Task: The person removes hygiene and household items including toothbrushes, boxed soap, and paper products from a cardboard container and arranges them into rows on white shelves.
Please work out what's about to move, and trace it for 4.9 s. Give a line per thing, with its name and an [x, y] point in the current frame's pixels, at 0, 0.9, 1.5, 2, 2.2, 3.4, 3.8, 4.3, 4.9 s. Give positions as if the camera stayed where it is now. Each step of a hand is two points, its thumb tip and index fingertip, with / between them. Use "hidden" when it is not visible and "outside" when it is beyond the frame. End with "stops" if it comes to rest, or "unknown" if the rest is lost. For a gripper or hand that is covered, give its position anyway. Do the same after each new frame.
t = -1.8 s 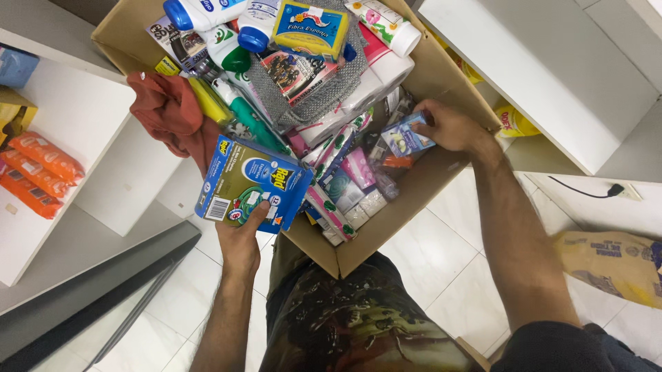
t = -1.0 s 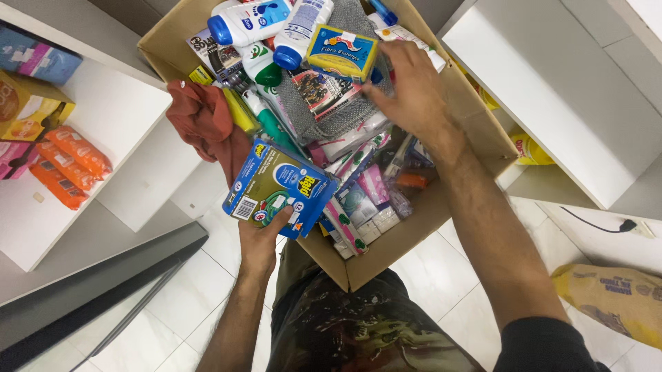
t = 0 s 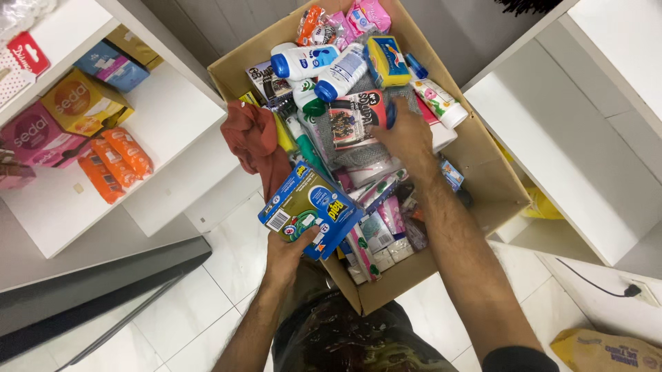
blue Raid boxes: [309, 211] [309, 218] [317, 188] [301, 210] [295, 228] [208, 278] [167, 303] [148, 309] [154, 304]
yellow and blue sponge pack: [388, 60] [388, 60] [388, 60] [383, 56] [381, 55] [256, 199] [182, 155] [190, 115] [181, 100]
red and black box: [358, 118] [352, 121] [357, 153] [329, 171] [322, 187] [225, 231] [182, 257] [165, 267] [171, 262]
left hand: [324, 226]/[313, 212] [324, 230]/[313, 220] [325, 202]/[309, 187] [306, 224]/[292, 208] [294, 244]/[285, 216] [215, 291]/[202, 278] [159, 321]/[161, 291] [139, 324]/[142, 299] [146, 313]/[150, 294]
right hand: [366, 128]/[392, 100] [357, 129]/[382, 124] [365, 156]/[376, 153] [374, 71]/[404, 46] [370, 72]/[397, 54] [267, 220]/[275, 175] [201, 172]/[208, 145] [207, 129]/[215, 111] [205, 133]/[202, 115]

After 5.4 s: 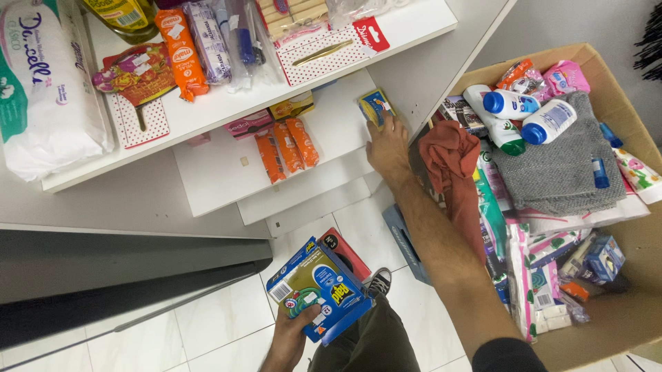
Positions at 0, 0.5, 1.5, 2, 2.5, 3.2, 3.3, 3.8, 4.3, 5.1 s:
blue Raid boxes: [319, 290] [347, 230] [300, 216] [299, 251] [302, 265] [303, 264] [303, 265] stops
yellow and blue sponge pack: [376, 107] [372, 105] [372, 105] [372, 105] [372, 105] [372, 105] [372, 105] [372, 105] [363, 105] [362, 102]
red and black box: [344, 254] [387, 206] [378, 194] [383, 121] [381, 79] [378, 85] [378, 87] [385, 80] [387, 91] [387, 91]
left hand: [317, 299]/[306, 278] [344, 242]/[343, 216] [308, 220]/[295, 213] [300, 260]/[292, 243] [301, 270]/[292, 258] [304, 269]/[297, 256] [304, 270]/[296, 257] [307, 269]/[300, 258] stops
right hand: [370, 144]/[371, 122] [377, 200]/[362, 196] [391, 198]/[384, 191] [392, 133]/[405, 100] [385, 102]/[392, 69] [388, 105]/[388, 77] [385, 109]/[390, 81] [372, 111]/[376, 88] [368, 130]/[366, 121] [369, 127]/[366, 119]

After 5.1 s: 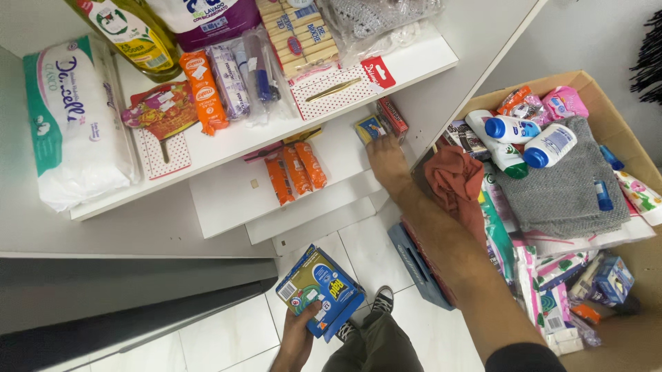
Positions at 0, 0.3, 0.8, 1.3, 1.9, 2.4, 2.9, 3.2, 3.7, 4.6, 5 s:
blue Raid boxes: [320, 292] [311, 285] [298, 267] [302, 262] [298, 273] [293, 301] [304, 257] [288, 182] [266, 99] [249, 55] [251, 69]
left hand: [318, 298]/[313, 284] [313, 295]/[308, 276] [310, 259]/[292, 246] [293, 258]/[281, 247] [302, 270]/[288, 253] [301, 288]/[277, 262] [298, 265]/[260, 220] [292, 200]/[279, 182] [274, 125]/[241, 107] [256, 97]/[225, 87] [259, 110]/[232, 95]
right hand: [377, 153]/[374, 145] [349, 184]/[352, 166] [321, 250]/[332, 225] [327, 243]/[339, 214] [346, 231]/[336, 214] [343, 251]/[322, 241] [325, 228]/[321, 196] [317, 181]/[333, 131] [281, 115]/[289, 77] [274, 88]/[278, 60] [279, 99]/[270, 76]

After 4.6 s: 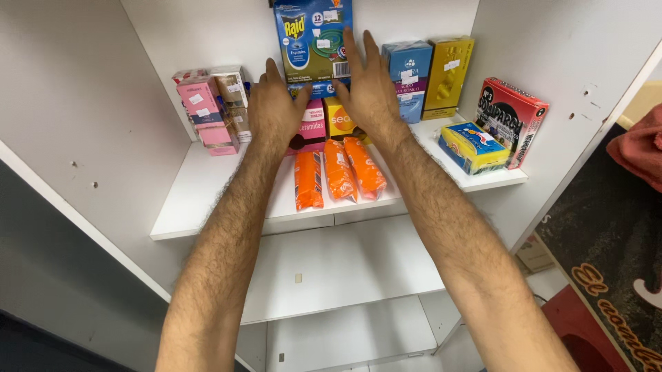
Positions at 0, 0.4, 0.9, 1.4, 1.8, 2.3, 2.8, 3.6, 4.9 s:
blue Raid boxes: [314, 43] [313, 46] [336, 18] outside outside hidden hidden hidden hidden
left hand: [308, 84]/[275, 66] [307, 98]/[279, 68] [364, 178]/[356, 151] [616, 284]/[618, 244] unknown
right hand: [334, 81]/[349, 27] [336, 91]/[333, 48] [370, 138]/[368, 102] [624, 236]/[594, 187] unknown

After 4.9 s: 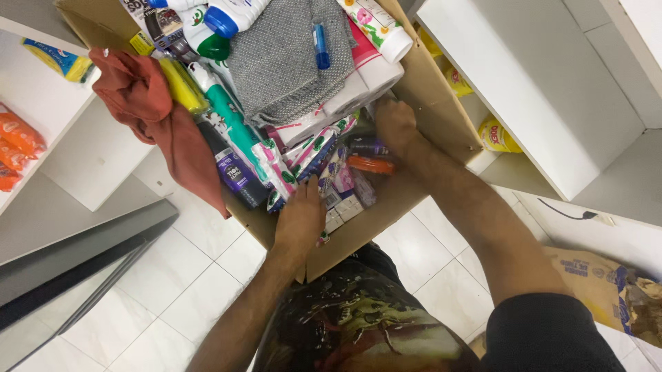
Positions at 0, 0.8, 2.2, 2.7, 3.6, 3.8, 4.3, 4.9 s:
small light-blue box: hidden [315, 169] [305, 186] [320, 197] [322, 196] [322, 196] [315, 204] [200, 273]
blue and white Elite tissue pack: [342, 212] [342, 212] [342, 212] [342, 212] [351, 209] [359, 203] [375, 175] [120, 286]
left hand: [322, 202]/[314, 178] [312, 174]/[316, 171] [299, 207]/[291, 202] [308, 219]/[298, 209] [311, 221]/[299, 205] [309, 221]/[300, 211] [281, 239]/[287, 217] [132, 353]/[124, 319]
right hand: [388, 91]/[385, 107] [345, 200]/[330, 166] [347, 218]/[345, 200] [364, 204]/[359, 188] [376, 214]/[375, 185] [386, 213]/[384, 179] [425, 182]/[406, 144] [174, 277]/[163, 256]

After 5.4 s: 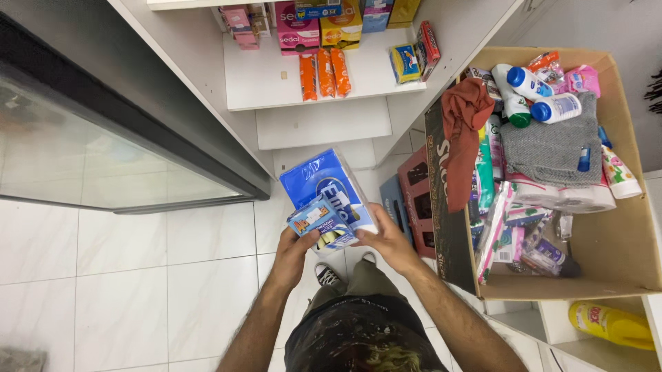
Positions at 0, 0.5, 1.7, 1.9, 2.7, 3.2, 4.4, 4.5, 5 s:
small light-blue box: [320, 226] [324, 193] [336, 205] [336, 205] [334, 206] [334, 208] [338, 202] [338, 200] [350, 180]
blue and white Elite tissue pack: [329, 193] [350, 158] [363, 65] [360, 63] [370, 68] [373, 63] stops
left hand: [322, 231]/[328, 216] [325, 196]/[330, 188] [334, 205]/[336, 202] [333, 207]/[337, 204] [331, 206]/[334, 203] [330, 208]/[333, 204] [336, 199]/[340, 195] [337, 196]/[337, 194] [347, 178]/[349, 176]
right hand: [355, 233]/[356, 210] [368, 189]/[368, 176] [375, 86]/[383, 86] [372, 83]/[374, 84] [383, 88]/[386, 92] [388, 82]/[392, 85] [372, 89]/[380, 68] [372, 89]/[378, 65] [366, 105]/[364, 79]

